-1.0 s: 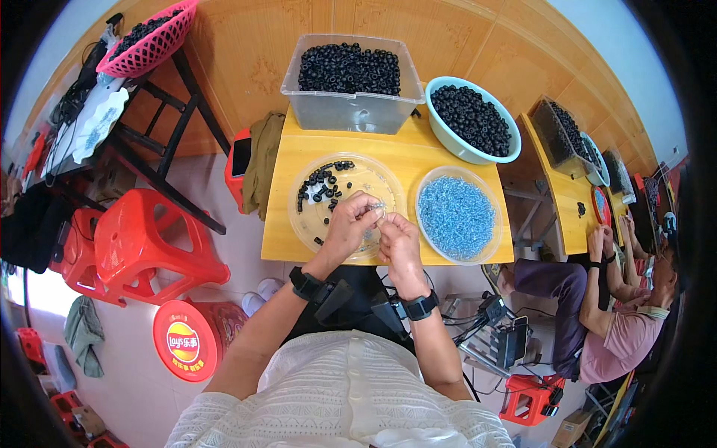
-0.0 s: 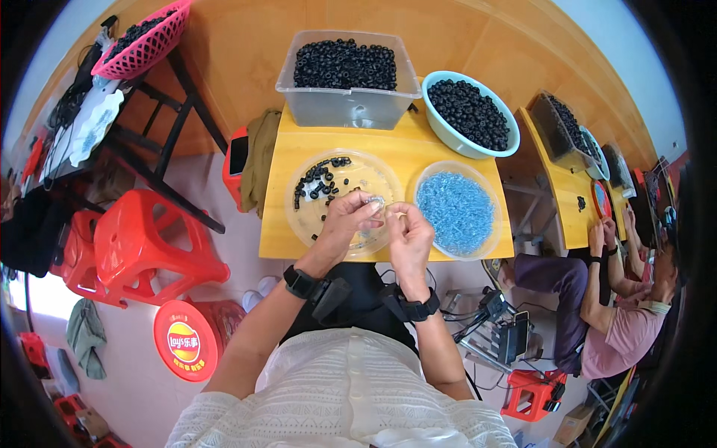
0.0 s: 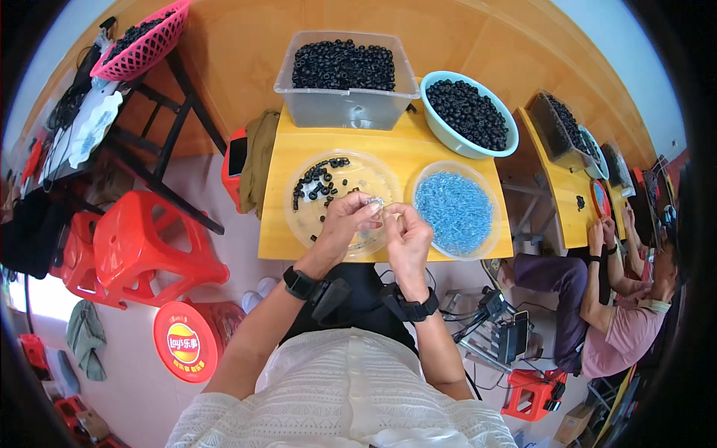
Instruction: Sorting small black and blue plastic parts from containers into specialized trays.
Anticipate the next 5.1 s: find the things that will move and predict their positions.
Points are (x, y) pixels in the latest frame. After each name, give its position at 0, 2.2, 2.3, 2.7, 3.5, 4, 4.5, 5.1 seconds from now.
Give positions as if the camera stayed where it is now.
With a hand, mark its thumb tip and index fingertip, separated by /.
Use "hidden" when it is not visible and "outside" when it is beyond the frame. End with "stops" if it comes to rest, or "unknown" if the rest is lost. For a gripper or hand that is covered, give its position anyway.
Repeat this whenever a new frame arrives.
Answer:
tangled clump of small metal springs: (378, 204) (393, 214) (394, 213) (396, 209) (380, 205) (382, 198) stops
left hand: (376, 204)/(379, 206) (387, 219)/(388, 218) (387, 220)/(387, 219) (391, 214)/(390, 218) (373, 206)/(381, 205) (373, 199)/(380, 200) stops
right hand: (389, 215)/(389, 215) (396, 216)/(396, 213) (396, 215)/(397, 212) (405, 211)/(407, 206) (393, 206)/(394, 211) (394, 203)/(391, 205) (393, 200)/(389, 201) (394, 205)/(394, 193)

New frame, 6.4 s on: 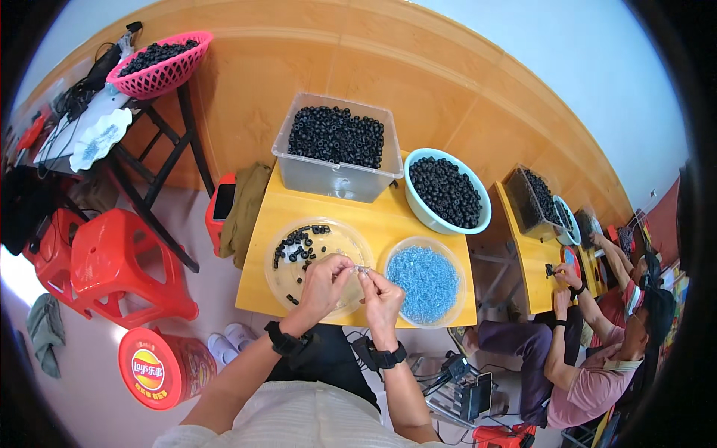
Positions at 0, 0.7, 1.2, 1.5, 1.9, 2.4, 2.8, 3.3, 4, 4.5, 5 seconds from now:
tangled clump of small metal springs: (362, 270) (358, 268) (354, 265) (352, 267) (356, 278) (356, 277) (355, 281) (353, 279) (354, 286) (351, 285) (349, 280)
left hand: (350, 273)/(349, 266) (347, 271)/(347, 269) (347, 266)/(347, 263) (346, 267)/(345, 264) (345, 276)/(345, 273) (347, 276)/(344, 277) (344, 276)/(341, 279) (352, 281)/(354, 274) (349, 278)/(352, 276) (344, 274)/(347, 272) (345, 280)/(342, 268)
right hand: (363, 275)/(364, 270) (365, 274)/(361, 269) (358, 275)/(355, 265) (365, 274)/(371, 259) (367, 276)/(368, 276) (366, 271)/(370, 274) (363, 276)/(361, 283) (360, 272)/(358, 282) (360, 277)/(360, 285) (358, 276)/(356, 283) (355, 280)/(353, 290)

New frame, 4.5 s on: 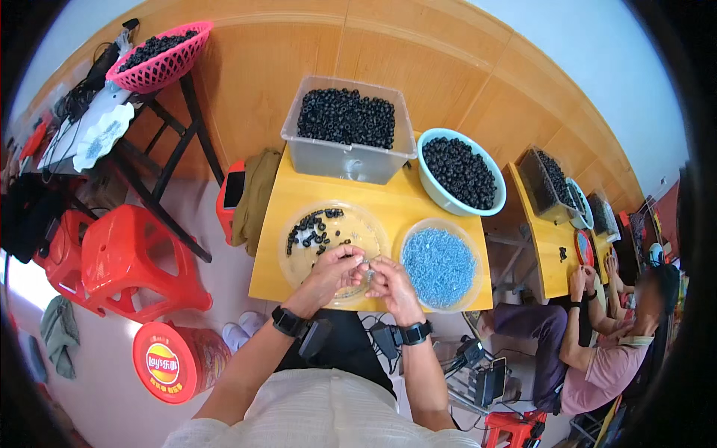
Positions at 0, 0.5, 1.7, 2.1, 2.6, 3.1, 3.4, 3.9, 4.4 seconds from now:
left hand: (360, 259)/(362, 256) (361, 265)/(357, 253) (351, 269)/(353, 260) (350, 265)/(351, 255) (362, 271)/(364, 263) (366, 276)/(360, 256) (364, 273)/(359, 257) (364, 271)/(360, 261) (363, 270)/(366, 272)

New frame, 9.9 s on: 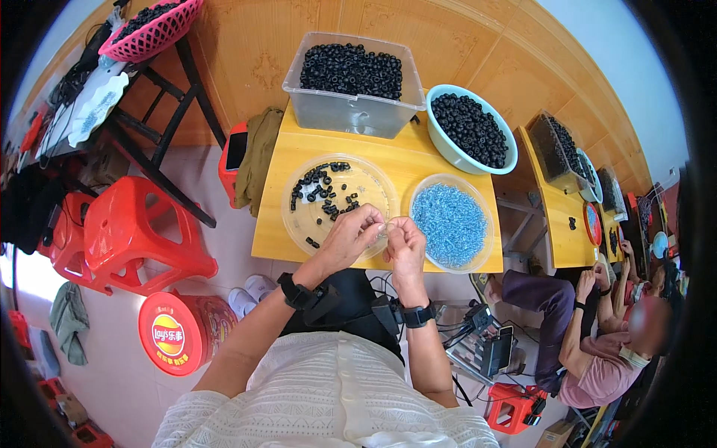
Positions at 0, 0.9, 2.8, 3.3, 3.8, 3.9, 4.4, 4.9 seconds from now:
tangled clump of small metal springs: (387, 226) (380, 227) (368, 218) (373, 222) (368, 212) (370, 213) (379, 209) (385, 214)
left hand: (380, 227)/(379, 225) (377, 224)/(376, 230) (362, 207)/(363, 227) (370, 211)/(364, 229) (359, 203)/(353, 224) (363, 207)/(361, 224) (369, 213)/(373, 204) (378, 219)/(381, 212)
right hand: (391, 225)/(388, 229) (390, 227)/(391, 230) (378, 213)/(382, 218) (382, 222)/(384, 224) (395, 215)/(396, 218) (393, 215)/(395, 217) (390, 213)/(391, 216) (389, 211)/(384, 215)

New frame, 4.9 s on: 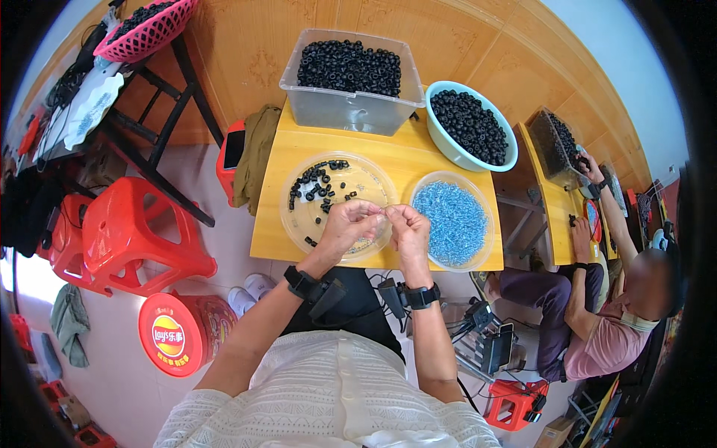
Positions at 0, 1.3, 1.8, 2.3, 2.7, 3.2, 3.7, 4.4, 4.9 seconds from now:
left hand: (378, 218)/(380, 211) (361, 220)/(357, 222) (359, 232)/(353, 232) (339, 245)/(332, 245) (351, 264)/(345, 265) (366, 271)/(364, 261) (293, 249)/(289, 240) (227, 258)/(228, 253) (263, 252)/(262, 247)
right hand: (389, 210)/(384, 213) (380, 225)/(381, 225) (386, 215)/(387, 215) (375, 242)/(372, 242) (368, 253)/(357, 262) (373, 252)/(356, 260) (322, 236)/(316, 246) (186, 151)/(191, 129) (365, 223)/(356, 221)

